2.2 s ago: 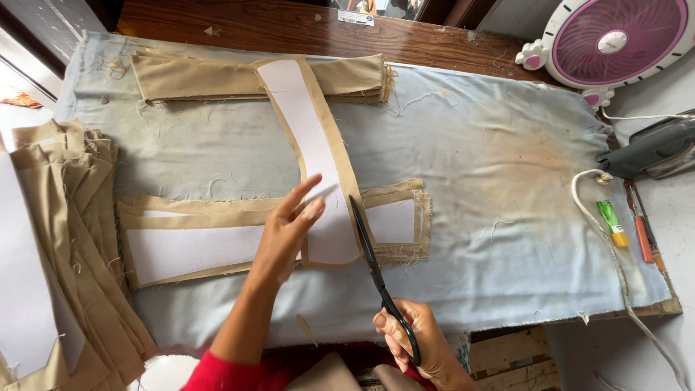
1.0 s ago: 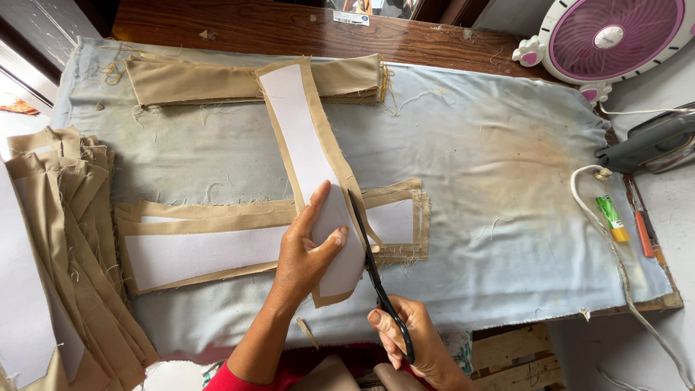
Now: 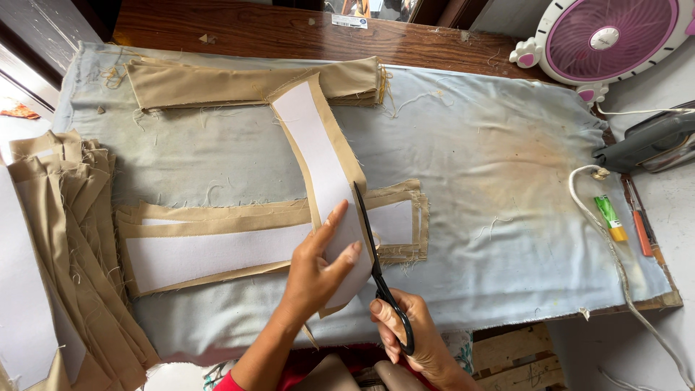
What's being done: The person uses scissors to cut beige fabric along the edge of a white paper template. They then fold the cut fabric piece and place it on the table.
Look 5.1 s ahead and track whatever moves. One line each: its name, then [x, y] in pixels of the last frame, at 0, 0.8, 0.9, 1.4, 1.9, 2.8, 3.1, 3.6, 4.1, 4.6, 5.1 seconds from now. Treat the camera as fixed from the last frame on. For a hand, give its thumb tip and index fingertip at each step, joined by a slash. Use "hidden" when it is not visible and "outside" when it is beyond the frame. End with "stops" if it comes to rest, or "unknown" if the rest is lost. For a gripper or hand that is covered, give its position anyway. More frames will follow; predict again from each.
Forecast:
black tailor scissors: [376, 266] [375, 271] [375, 271] [374, 269] [372, 268] [358, 189] [348, 183] [339, 169] [342, 174] [341, 190] [342, 182]
beige fabric piece with white template: [332, 195] [334, 216] [336, 217] [336, 216] [335, 213] [311, 106] [301, 110] [297, 124] [301, 129] [302, 151] [311, 175]
left hand: [358, 248]/[344, 205] [347, 232]/[329, 176] [348, 233]/[332, 178] [349, 233]/[332, 177] [347, 231]/[330, 174] [321, 127]/[297, 63] [311, 132]/[290, 70] [309, 143]/[287, 97] [309, 152]/[289, 101] [299, 135]/[286, 110] [306, 152]/[284, 94]
right hand: [370, 303]/[377, 321] [373, 315]/[370, 323] [373, 313]/[377, 325] [375, 316]/[369, 322] [367, 307]/[374, 321] [348, 229]/[354, 243] [338, 220]/[350, 238] [336, 204]/[345, 230] [340, 212]/[340, 232] [334, 225]/[347, 241] [344, 213]/[332, 229]

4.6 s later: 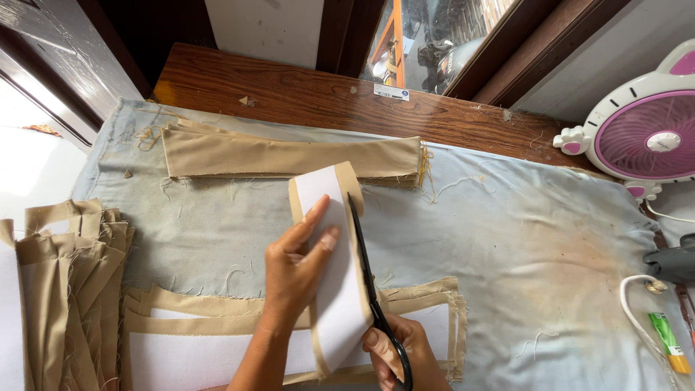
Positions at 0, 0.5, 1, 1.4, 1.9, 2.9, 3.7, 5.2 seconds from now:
black tailor scissors: [371, 289] [375, 284] [376, 285] [376, 284] [379, 282] [379, 284] [383, 279] [394, 270]
beige fabric piece with white template: [337, 250] [344, 284] [347, 287] [346, 296] [352, 300] [356, 311] [357, 312] [367, 317]
left hand: [336, 233]/[324, 202] [342, 255]/[325, 188] [343, 256]/[325, 188] [342, 265]/[339, 192] [353, 262]/[334, 191] [343, 263]/[330, 189] [355, 264]/[346, 195] [368, 276]/[368, 208]
right hand: [361, 334]/[373, 351] [377, 330]/[358, 336] [374, 330]/[370, 349] [380, 331]/[346, 307] [377, 326]/[384, 349] [370, 327]/[357, 327] [379, 324]/[394, 339] [381, 312]/[399, 334]

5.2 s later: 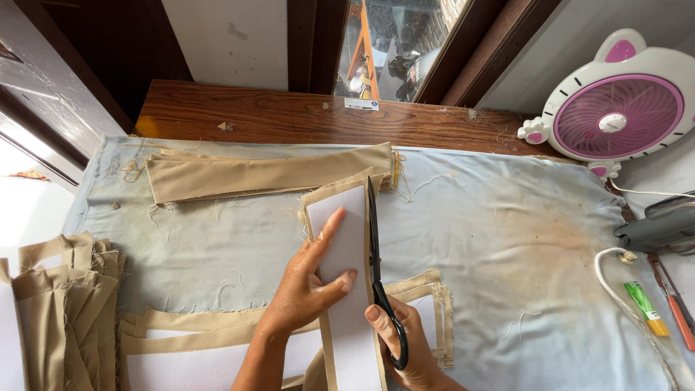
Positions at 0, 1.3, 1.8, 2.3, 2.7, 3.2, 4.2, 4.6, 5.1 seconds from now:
black tailor scissors: [376, 268] [403, 243] [464, 201] [411, 219] [412, 262] [398, 321] [383, 334] [383, 327] [384, 327]
beige fabric piece with white template: [351, 313] [343, 329] [358, 348] [251, 310] [249, 298] [250, 290] [272, 303] stops
left hand: [348, 275]/[342, 212] [352, 288]/[354, 224] outside/[346, 295] [387, 334]/[375, 297] [375, 279]/[376, 297] [358, 283]/[351, 278] [336, 252]/[336, 242] [336, 255]/[335, 244] [338, 256]/[337, 247]
right hand: [366, 309]/[387, 329] [402, 274]/[376, 290] [432, 222]/[433, 225] [379, 256]/[387, 270] [392, 315]/[399, 324] [401, 389]/[393, 375] outside [384, 389]/[384, 388] [390, 390]/[385, 390]

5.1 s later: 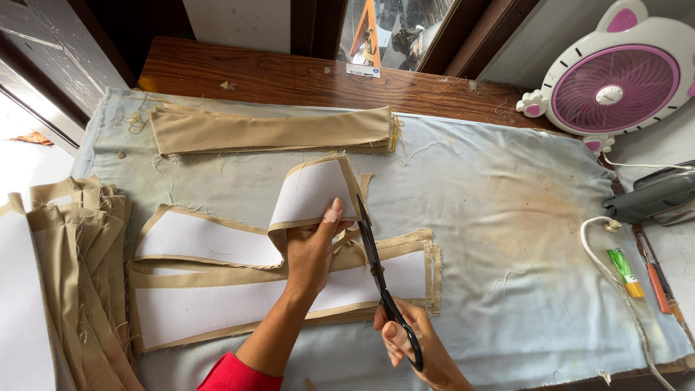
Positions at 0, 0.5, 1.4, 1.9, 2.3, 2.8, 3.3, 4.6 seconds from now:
black tailor scissors: [378, 274] [378, 276] [379, 270] [378, 270] [378, 271] [382, 261] [384, 263] [385, 298]
left hand: [337, 204]/[336, 199] [336, 204]/[334, 196] [346, 214]/[340, 198] [346, 217]/[342, 208] [343, 215]/[337, 202] [356, 225]/[353, 212] [358, 228]/[357, 225] [330, 206]/[342, 230]
right hand: [382, 326]/[377, 330] [373, 326]/[384, 335] [378, 321]/[378, 325] [375, 320]/[375, 326] [370, 319]/[381, 331] [378, 312]/[383, 325] [377, 312]/[384, 324] [391, 353]/[395, 357]

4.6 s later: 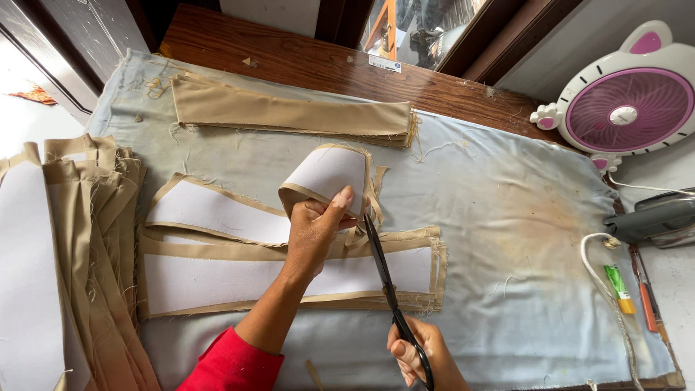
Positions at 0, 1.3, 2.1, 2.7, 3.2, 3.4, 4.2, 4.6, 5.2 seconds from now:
black tailor scissors: [389, 291] [387, 289] [425, 255] [488, 177] [525, 115] [486, 158] [395, 194] [388, 244] [376, 272]
beige fabric piece with white template: [278, 223] [273, 225] [282, 226] [342, 222] [355, 139] [193, 96] [270, 219] [248, 205] [254, 220]
left hand: [349, 193]/[358, 218] [343, 188]/[361, 201] [356, 193]/[367, 199] [314, 239]/[303, 175] [303, 201]/[295, 182] [203, 137]/[204, 136] [315, 254]/[330, 244] [329, 189]/[336, 184] [337, 203]/[339, 190]
right hand: [391, 344]/[393, 349] [382, 343]/[396, 346] [409, 298]/[395, 298] [459, 230]/[466, 234] [480, 161]/[482, 169] [448, 207]/[447, 203] [369, 251]/[378, 258] [376, 296]/[370, 294] [365, 322]/[373, 330]

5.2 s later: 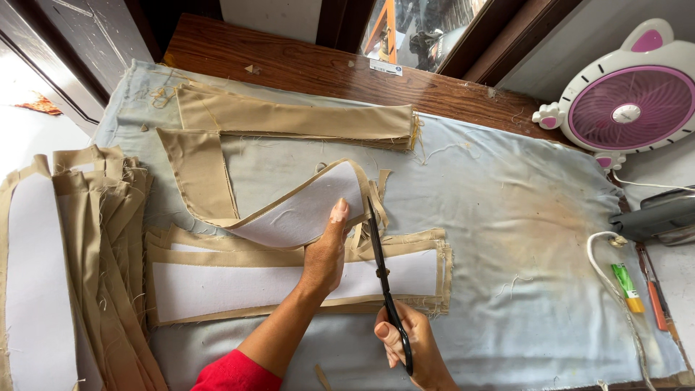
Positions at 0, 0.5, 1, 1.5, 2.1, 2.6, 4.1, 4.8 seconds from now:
black tailor scissors: [382, 275] [381, 277] [381, 279] [384, 277] [383, 274] [386, 270] [394, 263] [394, 265]
beige fabric piece with white template: [261, 226] [258, 226] [263, 228] [268, 228] [269, 229] [273, 229] [277, 232] [278, 232]
left hand: [343, 207]/[344, 194] [343, 210]/[350, 196] [343, 211]/[347, 196] [353, 217]/[346, 196] [354, 219]/[349, 197] [359, 224]/[363, 209] [369, 236]/[370, 228] [367, 237]/[367, 225]
right hand: [374, 325]/[381, 334] [377, 328]/[377, 333] [372, 326]/[380, 336] [373, 327]/[381, 334] [372, 322]/[381, 332] [375, 320]/[382, 330] [382, 309]/[383, 323] [382, 309]/[383, 325]

